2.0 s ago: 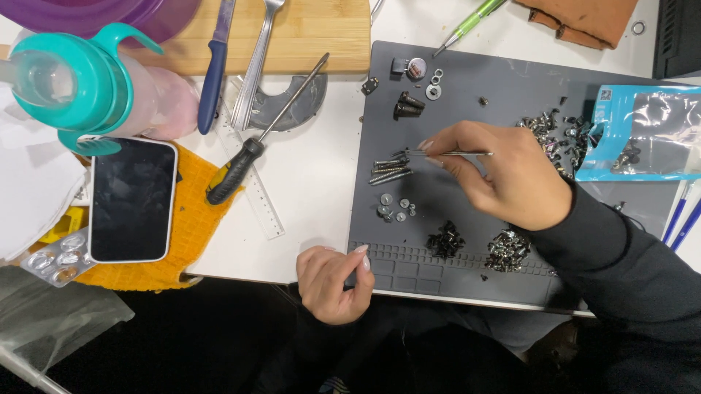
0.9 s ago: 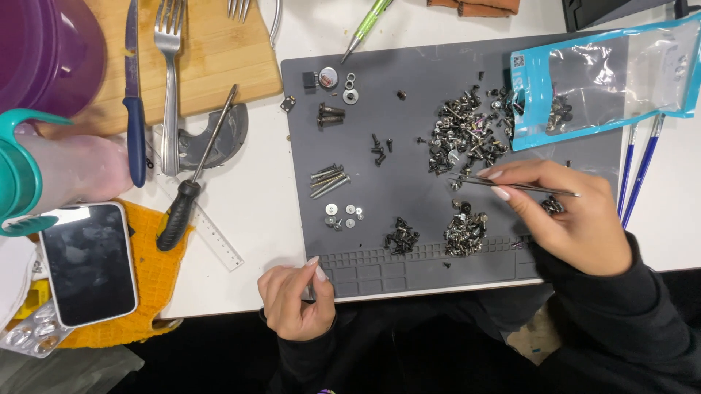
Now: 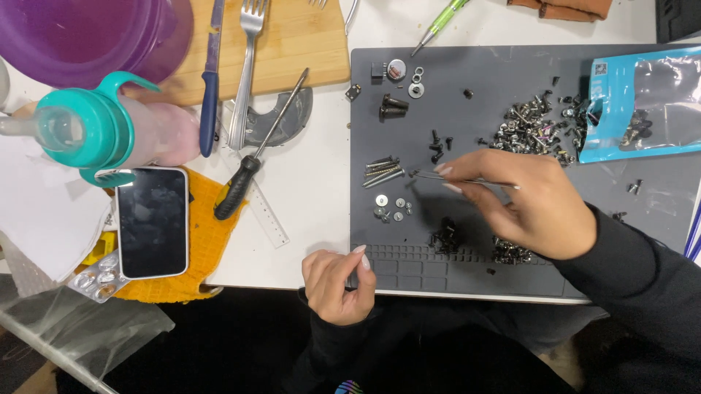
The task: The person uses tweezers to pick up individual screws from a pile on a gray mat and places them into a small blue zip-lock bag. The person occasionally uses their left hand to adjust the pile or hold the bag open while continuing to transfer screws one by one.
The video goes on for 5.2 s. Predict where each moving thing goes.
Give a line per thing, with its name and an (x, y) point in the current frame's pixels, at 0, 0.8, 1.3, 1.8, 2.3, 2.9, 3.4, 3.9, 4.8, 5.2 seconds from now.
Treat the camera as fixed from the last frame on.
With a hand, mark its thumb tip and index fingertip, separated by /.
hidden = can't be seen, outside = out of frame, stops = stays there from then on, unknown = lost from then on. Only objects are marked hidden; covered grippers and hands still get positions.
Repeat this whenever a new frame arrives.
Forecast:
metal tweezers: (466, 181) (543, 158) (598, 172) (534, 168) (531, 168) (622, 186) (609, 188) (594, 187) (583, 159) (607, 163)
left hand: (360, 255)/(363, 253) (360, 257)/(362, 254) (361, 256)/(364, 254) (364, 253)/(364, 250) (361, 253)/(363, 253) (356, 255)/(358, 252) (343, 267)/(348, 266) (346, 266)/(350, 264) (349, 263)/(348, 257) (346, 263)/(344, 258)
right hand: (464, 185)/(449, 174) (523, 167)/(518, 148) (577, 169)/(576, 164) (519, 173)/(516, 162) (514, 176)/(507, 161) (593, 183)/(604, 181) (590, 186)/(599, 182) (569, 187)/(576, 185) (568, 163)/(580, 159) (594, 156)/(603, 161)

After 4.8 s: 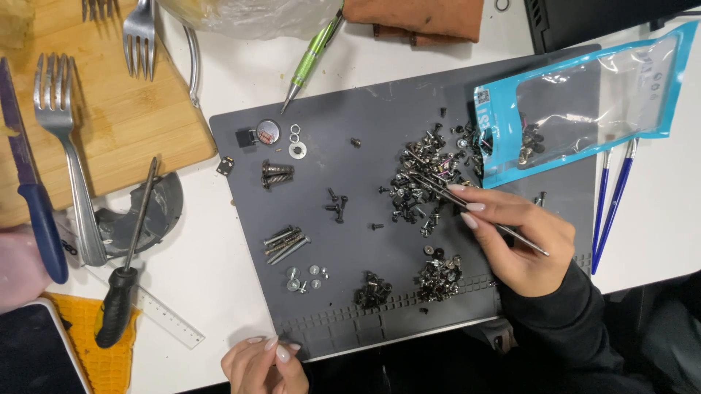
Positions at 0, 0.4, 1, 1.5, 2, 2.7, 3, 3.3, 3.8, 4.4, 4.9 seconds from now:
metal tweezers: (479, 213) (502, 215) (532, 220) (517, 228) (512, 226) (416, 235) (389, 231) (397, 236) (501, 241) (495, 229) (497, 228)
small black screw: hidden hidden hidden hidden (439, 203) (339, 229) (319, 228) (321, 225) hidden hidden hidden
left hand: (277, 347)/(274, 341) (275, 344)/(273, 338) (274, 341)/(277, 336) (273, 344)/(274, 340) (275, 344)/(276, 341) (277, 352)/(277, 349) (278, 357)/(277, 354) (277, 357)/(277, 353) (278, 351)/(280, 349) (277, 354)/(282, 348) (272, 365)/(272, 355)
right hand: (466, 218)/(475, 216) (490, 208)/(498, 214) (510, 208)/(516, 211) (498, 215)/(505, 221) (491, 217)/(498, 208) (403, 230)/(403, 221) (373, 228)/(374, 220) (380, 234)/(379, 219) (476, 244)/(478, 237) (469, 231)/(474, 224) (479, 223)/(483, 217)

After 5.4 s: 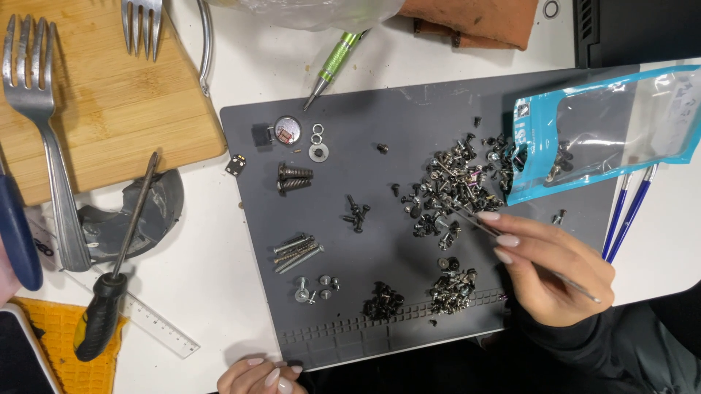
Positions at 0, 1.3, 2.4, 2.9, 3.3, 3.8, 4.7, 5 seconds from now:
metal tweezers: (526, 255) (522, 249) (437, 285) (452, 286) (568, 246) (546, 236) (527, 209) (554, 243)
small black screw: hidden (439, 207) (364, 223) (372, 222) stops
left hand: (272, 376)/(272, 368) (278, 372)/(276, 367) (280, 379)/(280, 377) (277, 387)/(279, 385) (281, 368)/(281, 370) (283, 363)/(285, 363) (282, 383)/(282, 380) (281, 385)/(281, 384)
right hand: (503, 247)/(503, 244) (494, 249)/(515, 238) (405, 289)/(422, 289) (419, 288)/(435, 280) (538, 234)/(556, 231) (519, 216)/(543, 219) (511, 180)/(529, 203) (543, 212)/(554, 234)

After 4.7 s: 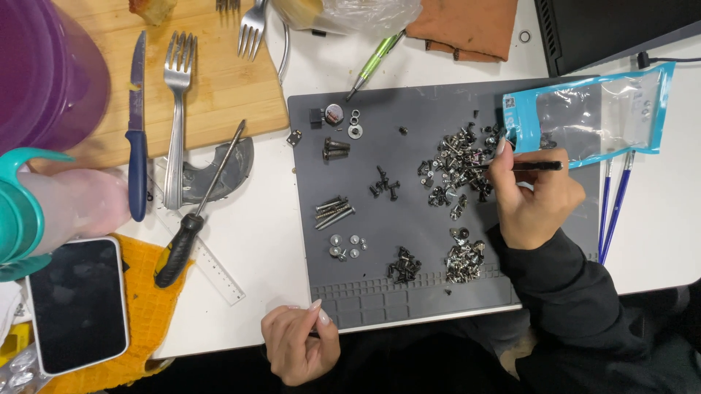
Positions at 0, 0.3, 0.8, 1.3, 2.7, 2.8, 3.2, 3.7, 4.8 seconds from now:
metal tweezers: (517, 166) (533, 173) (452, 175) (442, 181) (428, 190) (466, 182) (546, 202) (552, 199) (527, 199)
left hand: (317, 311)/(317, 309) (316, 310)/(316, 308) (315, 312)/(317, 309) (315, 314)/(317, 312) (318, 313)/(320, 310) (318, 311)/(320, 308) (323, 306)/(326, 305) (326, 294)/(328, 293) (311, 306)/(315, 301)
right hand: (502, 144)/(518, 163) (522, 148)/(533, 167) (433, 158)/(458, 173) (420, 171)/(444, 179) (409, 191)/(433, 190) (438, 183)/(469, 183) (532, 203)/(530, 201) (526, 196)/(531, 191) (509, 197)/(516, 188)

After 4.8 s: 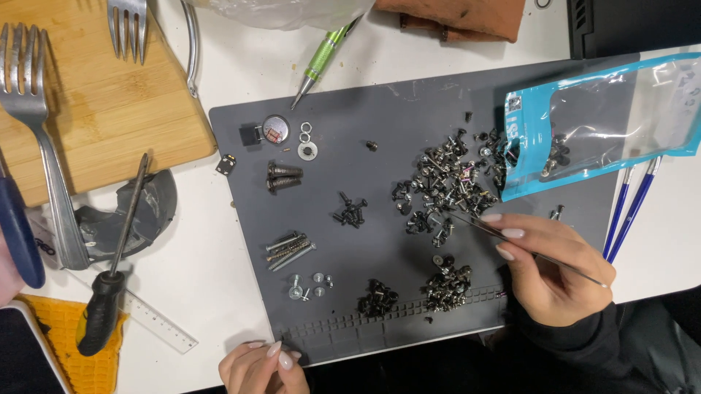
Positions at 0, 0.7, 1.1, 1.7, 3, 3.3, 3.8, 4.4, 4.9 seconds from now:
metal tweezers: (528, 250) (471, 247) (467, 233) (508, 209) (563, 329) (567, 333) (508, 346) (537, 357) (539, 280)
short dark screw: hidden hidden hidden hidden (481, 323) (486, 324) (430, 340) hidden hidden
left hand: (276, 351)/(280, 344) (284, 354)/(290, 350) (283, 357)/(287, 353) (284, 358)/(289, 353) (285, 360)/(285, 355) (295, 366)/(295, 362) (314, 366)/(316, 367) (301, 373)/(306, 374) (295, 361)/(297, 359)
right hand: (506, 242)/(515, 234) (454, 249)/(460, 244) (455, 236)/(469, 231) (498, 199)/(517, 202) (587, 325)/(577, 322) (588, 331)/(578, 327) (515, 345)/(518, 341) (527, 347)/(545, 352) (520, 271)/(535, 275)

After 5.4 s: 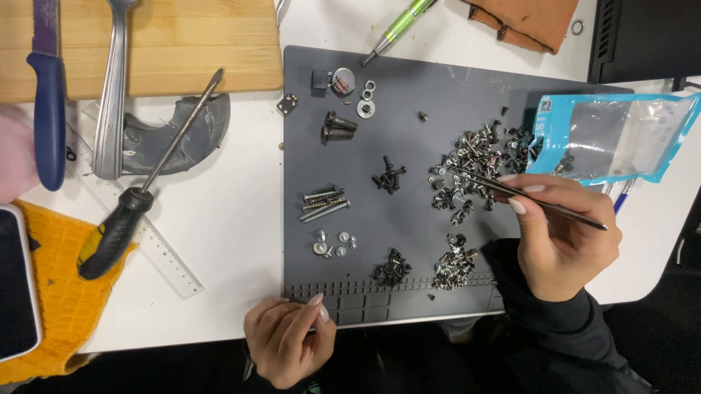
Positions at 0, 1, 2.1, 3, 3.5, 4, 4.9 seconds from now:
metal tweezers: (529, 199) (517, 190) (482, 289) (488, 294) (577, 227) (577, 227) (583, 224)
right hand: (520, 194)/(538, 195) (511, 171)/(534, 189) (478, 283)/(492, 287) (480, 287)/(498, 290) (573, 218)/(576, 223) (572, 218)/(578, 219) (579, 217)/(580, 215)

